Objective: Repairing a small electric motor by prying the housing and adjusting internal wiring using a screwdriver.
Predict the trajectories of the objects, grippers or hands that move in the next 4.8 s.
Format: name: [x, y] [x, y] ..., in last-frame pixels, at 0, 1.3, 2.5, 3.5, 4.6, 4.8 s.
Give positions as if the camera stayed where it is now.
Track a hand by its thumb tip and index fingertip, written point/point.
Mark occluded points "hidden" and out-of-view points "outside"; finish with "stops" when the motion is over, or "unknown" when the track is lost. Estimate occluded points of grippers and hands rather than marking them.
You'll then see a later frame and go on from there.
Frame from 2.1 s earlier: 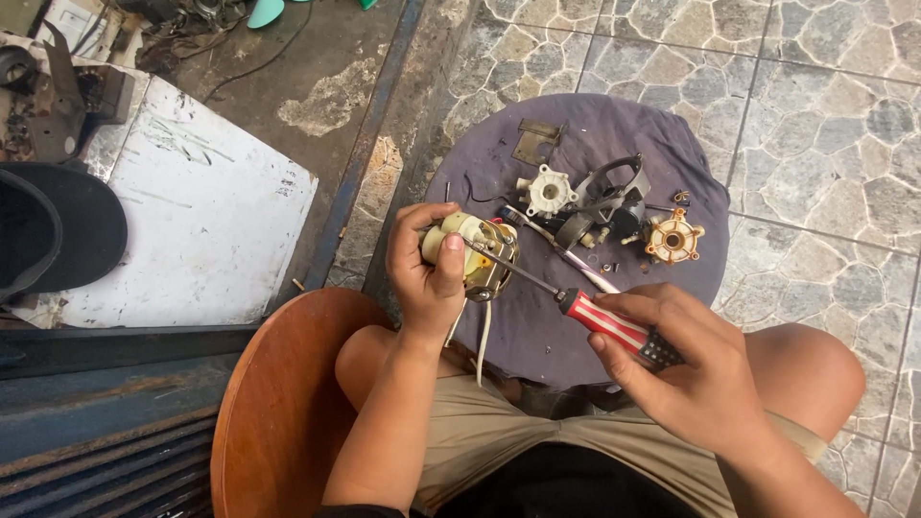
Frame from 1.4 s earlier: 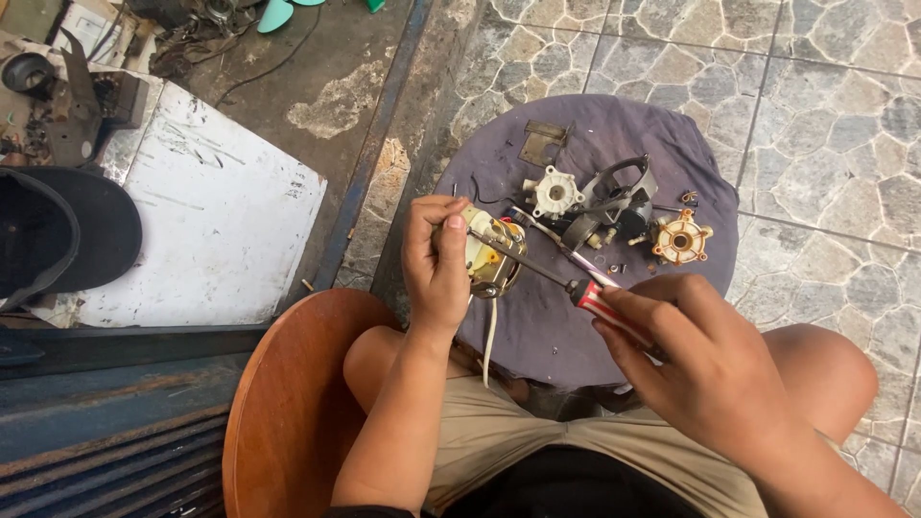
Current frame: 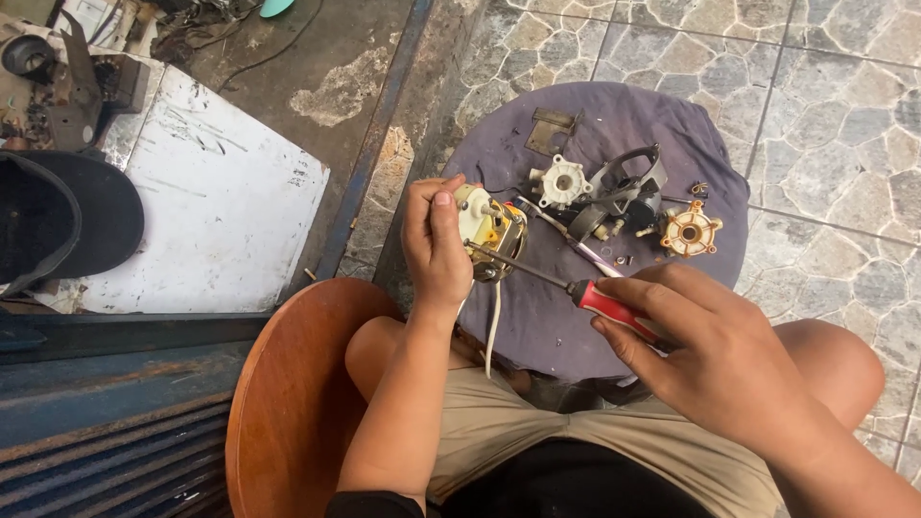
left hand: [440, 197]/[460, 186] [436, 202]/[457, 183] [433, 202]/[453, 182] [434, 199]/[454, 180] [471, 214]/[437, 185] [470, 212]/[439, 182]
right hand: [606, 328]/[609, 286] [604, 321]/[622, 293] [592, 323]/[629, 317] [593, 319]/[600, 298] [594, 314]/[597, 283] [585, 310]/[591, 276]

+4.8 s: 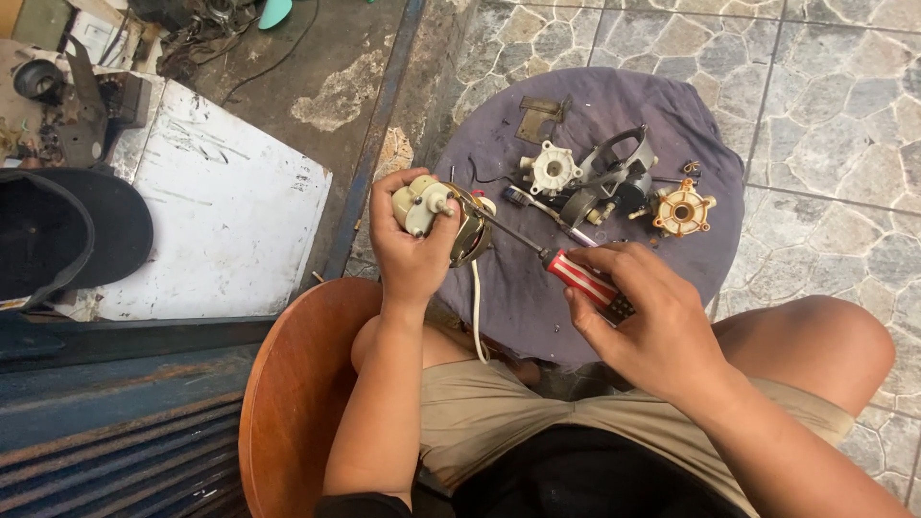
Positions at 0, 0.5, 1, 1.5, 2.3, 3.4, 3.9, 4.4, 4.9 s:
left hand: [456, 204]/[424, 176] [456, 205]/[426, 178] [457, 205]/[428, 178] [462, 208]/[434, 186] [458, 205]/[427, 177] [508, 280]/[465, 185] [476, 272]/[439, 167] [486, 236]/[469, 177] [460, 219]/[482, 205]
right hand: [570, 293]/[573, 258] [565, 288]/[567, 259] [572, 283]/[563, 255] [572, 294]/[580, 266] [603, 274]/[606, 243] [493, 275]/[516, 197] [533, 255]/[549, 181] [588, 201]/[545, 185] [528, 210]/[511, 224]

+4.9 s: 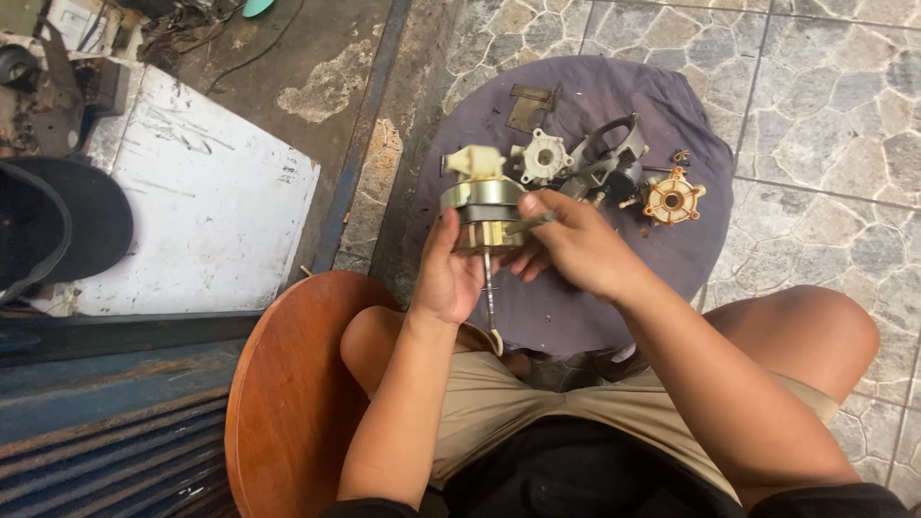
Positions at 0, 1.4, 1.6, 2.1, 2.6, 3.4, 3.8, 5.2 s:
left hand: [453, 209]/[475, 195] [521, 257]/[445, 177] [517, 245]/[442, 176] [507, 243]/[448, 193] [508, 240]/[450, 190] [512, 225]/[495, 186] [512, 225]/[497, 190] [509, 231]/[490, 184]
right hand: [522, 199]/[505, 214] [548, 258]/[546, 236] [550, 254]/[549, 234] [548, 255]/[546, 231] [594, 288]/[591, 260] [599, 271]/[599, 253] [599, 273]/[600, 255] [594, 280]/[597, 259]

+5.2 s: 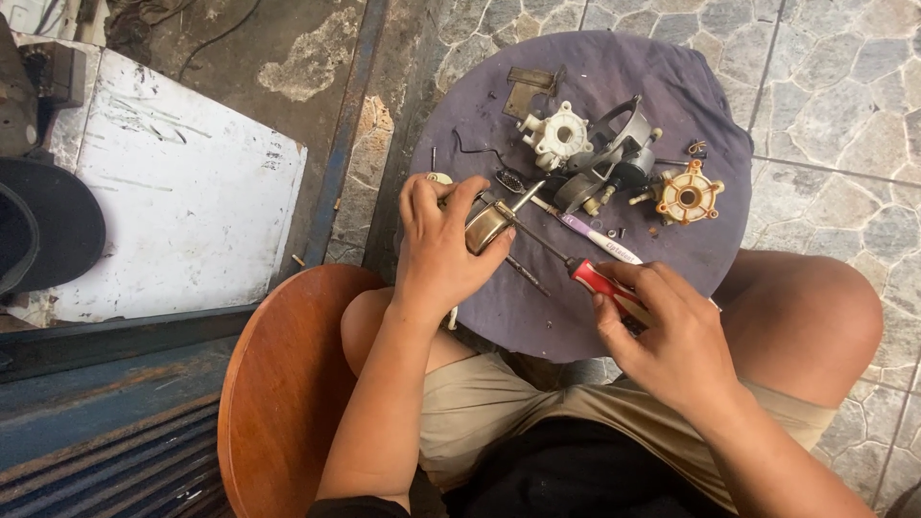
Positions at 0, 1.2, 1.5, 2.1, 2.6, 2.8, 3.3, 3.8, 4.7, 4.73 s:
right hand: [597, 297]/[601, 273] [599, 296]/[602, 274] [603, 291]/[607, 276] [587, 307]/[609, 260] [593, 299]/[612, 263] [576, 296]/[595, 262] [597, 304]/[608, 264] [595, 293]/[608, 263] [583, 289]/[593, 264] [587, 293]/[596, 265]

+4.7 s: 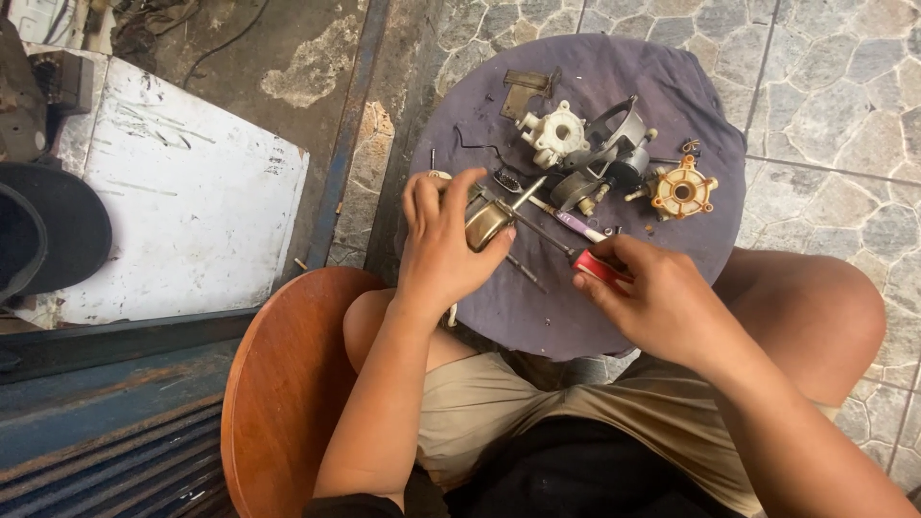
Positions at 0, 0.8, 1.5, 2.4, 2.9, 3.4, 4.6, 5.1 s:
left hand: [503, 239]/[479, 180] [504, 244]/[469, 200] [499, 233]/[444, 214] [500, 231]/[448, 223] [499, 231]/[447, 223] [499, 232]/[445, 224] [491, 257]/[446, 202] [481, 247]/[426, 194]
right hand: [582, 287]/[591, 259] [577, 297]/[576, 259] [576, 307]/[569, 274] [571, 299]/[583, 279] [562, 316]/[588, 290] [551, 306]/[564, 282] [610, 287]/[622, 261] [588, 266]/[603, 234]

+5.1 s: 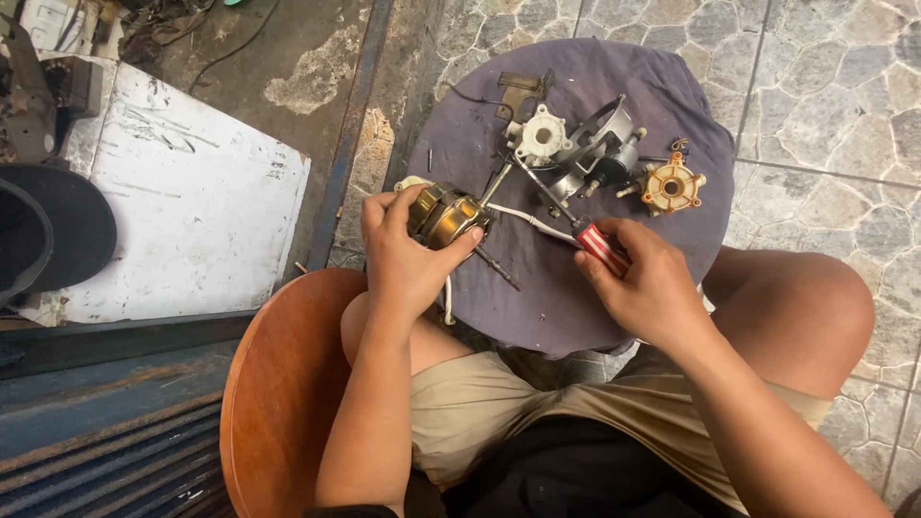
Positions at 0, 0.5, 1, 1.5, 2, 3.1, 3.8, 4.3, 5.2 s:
left hand: [476, 242]/[423, 191] [472, 258]/[432, 197] [480, 263]/[446, 196] [478, 264]/[439, 199] [475, 233]/[431, 194] [486, 261]/[448, 194] [502, 256]/[462, 180] [508, 240]/[478, 187] [502, 227]/[461, 189]
right hand: [580, 260]/[595, 229] [554, 232]/[561, 212] [560, 182]/[542, 168] [574, 174]/[543, 150] [560, 198]/[602, 120] [524, 221]/[527, 154] [534, 243]/[529, 191] [559, 270]/[557, 217] [582, 284]/[583, 258]

